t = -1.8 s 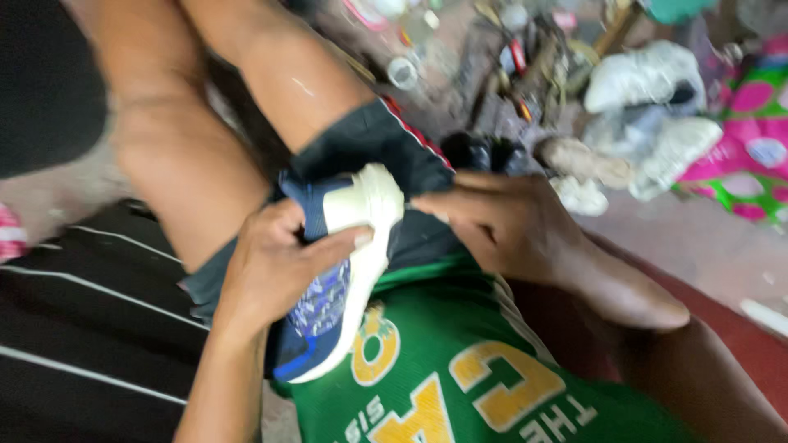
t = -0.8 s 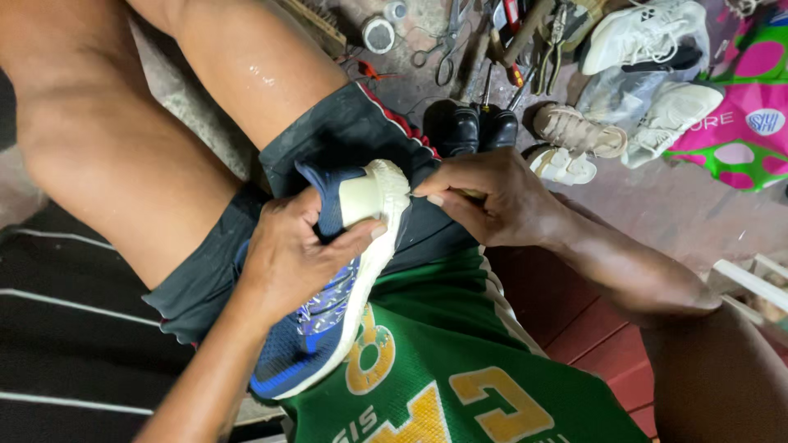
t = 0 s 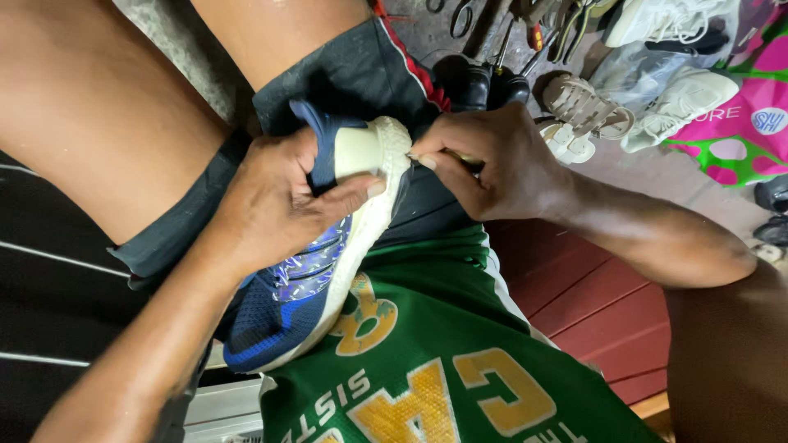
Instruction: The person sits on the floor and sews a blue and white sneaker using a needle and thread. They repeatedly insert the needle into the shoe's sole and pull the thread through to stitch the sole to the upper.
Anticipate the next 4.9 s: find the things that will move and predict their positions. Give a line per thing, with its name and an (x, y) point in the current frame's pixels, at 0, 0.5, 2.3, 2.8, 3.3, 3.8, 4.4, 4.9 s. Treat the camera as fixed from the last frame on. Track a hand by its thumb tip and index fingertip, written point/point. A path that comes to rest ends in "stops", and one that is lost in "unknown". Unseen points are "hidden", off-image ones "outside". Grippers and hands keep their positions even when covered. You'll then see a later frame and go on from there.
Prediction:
blue and white sneaker: (327, 244) (333, 239) (320, 201) (317, 217) (316, 198) (328, 232) (323, 231) (320, 240)
sewing awl needle with yellowish handle: (443, 158) (447, 152) hidden hidden hidden (448, 144) (425, 146) (414, 149)
left hand: (371, 190)/(374, 159) (376, 185)/(357, 153) (306, 140)/(311, 128) (261, 156)/(284, 137) (304, 156)/(310, 131) (321, 165)/(317, 170) (310, 163)/(334, 161) (317, 162)/(337, 147)

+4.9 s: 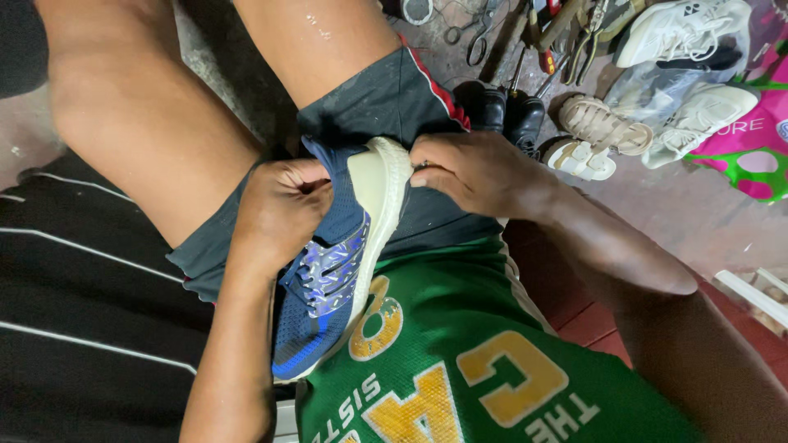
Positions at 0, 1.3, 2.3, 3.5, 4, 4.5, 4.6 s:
blue and white sneaker: (342, 252) (350, 252) (347, 248) (363, 276) (361, 276) (363, 265) (357, 267)
sewing awl needle with yellowish handle: (425, 166) (433, 172) hidden hidden hidden (451, 146) (450, 164)
left hand: (338, 182)/(355, 168) (341, 184)/(353, 168) (329, 172)/(335, 168) (431, 151)/(422, 144) (430, 150)/(422, 143) (412, 140)/(416, 109) (396, 151)/(411, 96)
right hand: (413, 179)/(417, 165) (427, 192)/(432, 168) (453, 166)/(492, 162) (447, 182)/(490, 179) (441, 179)/(490, 176) (425, 181)/(418, 129) (426, 194)/(422, 174)

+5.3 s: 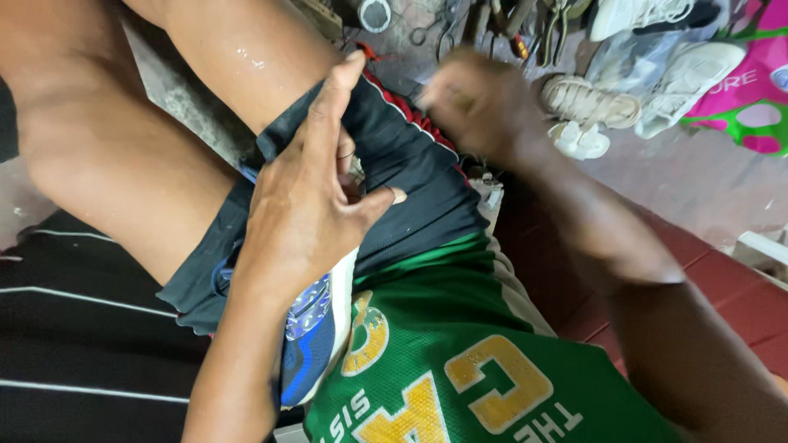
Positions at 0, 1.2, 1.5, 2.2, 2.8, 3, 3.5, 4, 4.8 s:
blue and white sneaker: (318, 285) (301, 271) (317, 275) (311, 278) (306, 277) (311, 275) (316, 274) (310, 273) (315, 278)
sewing awl needle with yellowish handle: hidden (406, 178) (387, 179) (380, 175) (383, 172) (382, 167) (392, 171) (435, 164) (437, 132)
long dark thread: hidden hidden hidden hidden (124, 204) (90, 222) (122, 212) stops
left hand: (396, 206)/(348, 53) (249, 223)/(243, 203) (291, 223)/(289, 216) (264, 217)/(249, 240) (126, 240)/(60, 227) (239, 217)/(201, 185) (287, 212)/(290, 204) (274, 216)/(255, 241) (272, 214)/(275, 218)
right hand: (446, 92)/(450, 96) (375, 206)/(350, 139) (351, 228)/(332, 156) (345, 223)/(325, 160) (349, 220)/(331, 161) (349, 218)/(329, 157) (353, 219)/(335, 152) (401, 224)/(384, 123) (432, 130)/(424, 147)

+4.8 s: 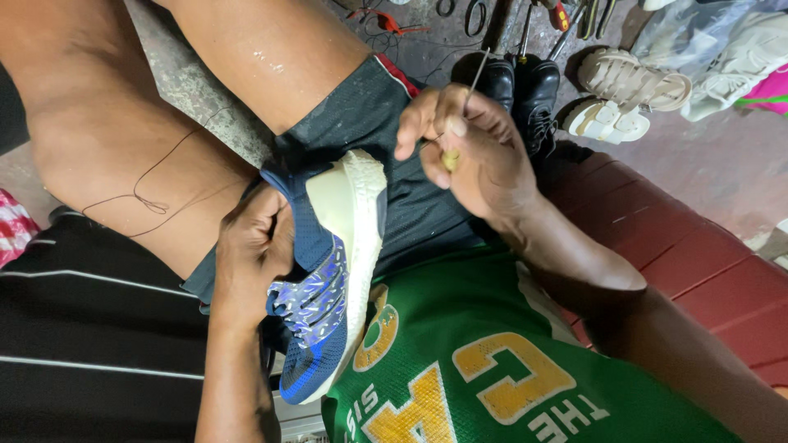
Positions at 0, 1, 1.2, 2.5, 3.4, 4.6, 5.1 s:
blue and white sneaker: (330, 268) (277, 267) (254, 273) (245, 297) (245, 287) (220, 255) (229, 239)
sewing awl needle with yellowish handle: (459, 123) (468, 165) (538, 136) (280, 383) (325, 333) (319, 341) (318, 319)
long dark thread: (150, 199) (140, 195) (114, 206) (124, 206) stops
left hand: (289, 203)/(292, 207) (251, 266)/(253, 215) (194, 288)/(213, 219) (182, 303)/(198, 199) (179, 303)/(203, 211) (193, 304)/(196, 232) (204, 291)/(207, 223)
right hand: (453, 120)/(445, 138) (469, 131)/(451, 151) (452, 152)/(433, 125) (210, 348)/(196, 366) (252, 308)/(242, 324) (337, 317)/(253, 351) (351, 297)/(269, 322)

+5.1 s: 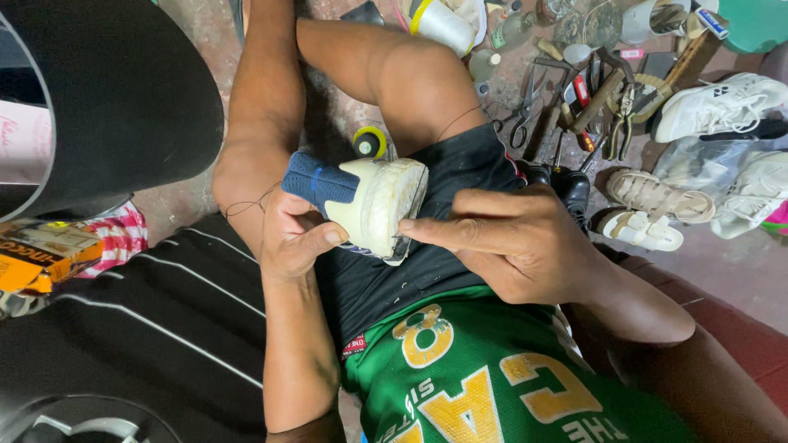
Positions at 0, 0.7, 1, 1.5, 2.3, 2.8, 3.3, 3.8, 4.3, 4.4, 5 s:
blue and white sneaker: (361, 207) (391, 203) (396, 207) (399, 217) (404, 213) (405, 211) (400, 209) (411, 212) (409, 209) stops
sewing awl needle with yellowish handle: (431, 239) (465, 232) (466, 233) (478, 244) (482, 243) (492, 239) (499, 230) (516, 219) (511, 219) (505, 218) (499, 224)
left hand: (340, 235)/(347, 197) (418, 242)/(412, 220) (429, 244)/(420, 219) (450, 265)/(431, 237) (457, 256)/(443, 234) (460, 254)/(439, 227) (412, 264)/(393, 252) (342, 249)/(347, 238) (372, 243)/(370, 247) (354, 240)/(358, 248) (372, 258)/(366, 242)
right hand: (449, 236)/(409, 225) (491, 241)/(468, 223) (480, 242)/(459, 223) (496, 245)/(478, 236) (483, 242)/(479, 235) (481, 239)/(483, 236) (485, 238)/(485, 233) (503, 232)/(495, 224) (497, 229)/(490, 225) (494, 226)/(489, 225) (488, 231)/(484, 224)

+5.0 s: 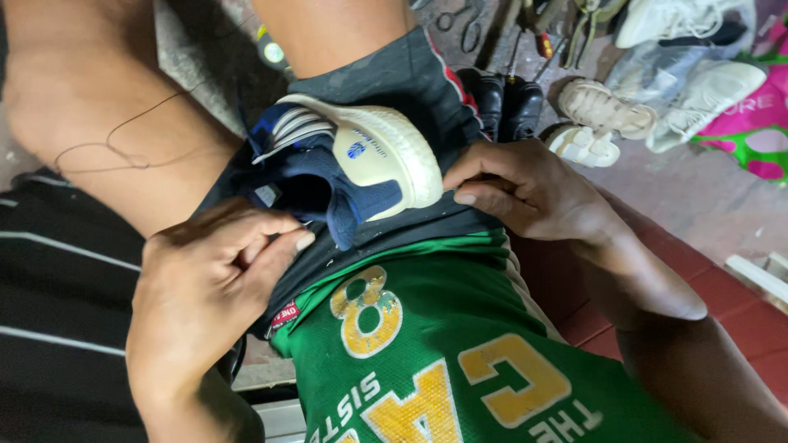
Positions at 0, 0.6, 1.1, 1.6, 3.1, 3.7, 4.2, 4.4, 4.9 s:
blue and white sneaker: (347, 162) (346, 165) (349, 164) (346, 165) (364, 143) (375, 145) (383, 130) (381, 136) (341, 153)
sewing awl needle with yellowish handle: (474, 187) (470, 192) (455, 189) (449, 190) hidden hidden hidden hidden (447, 203)
long dark thread: (121, 150) (138, 145) hidden hidden hidden hidden hidden hidden hidden
left hand: (303, 243)/(292, 221) (324, 203)/(315, 211) (367, 203)/(373, 191) (368, 207)/(370, 192) (367, 193)/(350, 205) (372, 188)/(363, 194) (409, 178)/(392, 184) (381, 185)/(375, 192) (409, 240)/(399, 186)
right hand: (459, 197)/(453, 185) (461, 199)/(454, 188) (454, 191)/(453, 182) (449, 193)/(449, 182) (443, 182)/(491, 165) (455, 198)/(479, 175) (461, 167)/(480, 154) (464, 180)/(485, 158) (465, 213)/(444, 205)

